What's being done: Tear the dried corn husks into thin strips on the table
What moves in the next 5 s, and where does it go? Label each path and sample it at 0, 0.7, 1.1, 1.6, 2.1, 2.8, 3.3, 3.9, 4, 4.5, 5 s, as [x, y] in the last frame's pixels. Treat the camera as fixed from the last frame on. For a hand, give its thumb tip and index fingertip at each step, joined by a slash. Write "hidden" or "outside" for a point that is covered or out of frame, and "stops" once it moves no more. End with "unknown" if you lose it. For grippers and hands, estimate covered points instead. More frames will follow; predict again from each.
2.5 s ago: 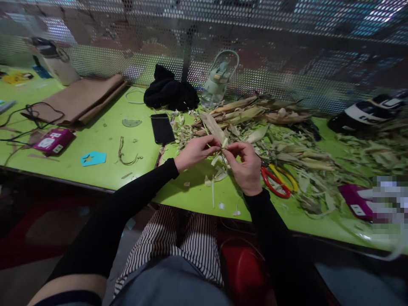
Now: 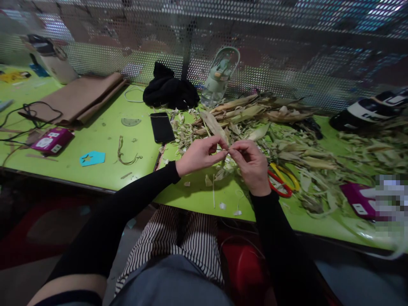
knotted pale corn husk strips: [228, 153] [228, 154] [228, 153] [221, 152] [216, 162] [214, 163] [219, 156] stops
left hand: [226, 152]/[223, 152] [224, 153]/[222, 151] [223, 152]/[220, 150] [217, 152]/[216, 151] [211, 164]/[210, 161] [212, 163]/[209, 162] [214, 157]/[210, 158] [218, 149]/[222, 149] [220, 148]/[225, 144] [224, 160]/[224, 150] [226, 159]/[224, 150]
right hand: [229, 149]/[229, 152] [232, 147]/[236, 150] [235, 147]/[236, 150] [227, 146]/[228, 148] [218, 165]/[219, 165] [215, 161]/[218, 164] [221, 156]/[224, 158] [227, 153]/[229, 155] [224, 156]/[225, 158] stops

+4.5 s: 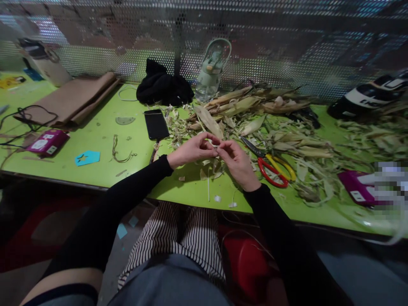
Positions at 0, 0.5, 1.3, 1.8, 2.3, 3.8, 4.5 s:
left hand: [218, 153]/[218, 143] [220, 152]/[218, 143] [216, 156]/[219, 144] [217, 155]/[213, 156] [215, 155]/[213, 154] [216, 153]/[214, 150] [215, 152]/[215, 151]
right hand: [216, 148]/[218, 150] [218, 148]/[219, 150] [221, 146]/[222, 149] [219, 147]/[221, 151] [217, 148]/[221, 148] [220, 150]/[228, 150] [221, 148]/[231, 150]

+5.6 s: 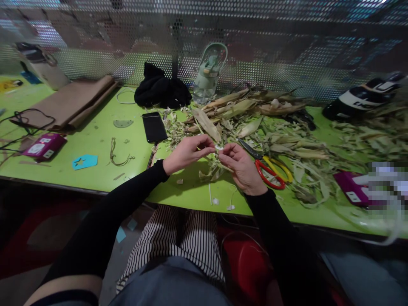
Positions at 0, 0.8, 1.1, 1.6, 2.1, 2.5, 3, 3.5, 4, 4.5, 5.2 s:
knotted pale corn husk strips: [217, 151] [213, 151] [217, 152] [222, 160] [228, 165] [220, 155] [219, 154] stops
left hand: [216, 150]/[212, 151] [209, 138]/[203, 140] [211, 141]/[206, 144] [225, 159]/[221, 163] [225, 166]/[224, 158] [217, 157]/[229, 149] [220, 154]/[222, 150] [226, 157]/[219, 156] [224, 153]/[217, 152] [219, 155]/[213, 156] [213, 144]/[210, 142]
right hand: [217, 155]/[224, 151] [215, 160]/[217, 156] [234, 147]/[233, 156] [231, 145]/[230, 155] [248, 141]/[247, 155] [238, 146]/[238, 154] [223, 148]/[224, 152] [223, 149]/[224, 151] [221, 149]/[221, 150] [218, 152]/[218, 156] [257, 162]/[257, 160]

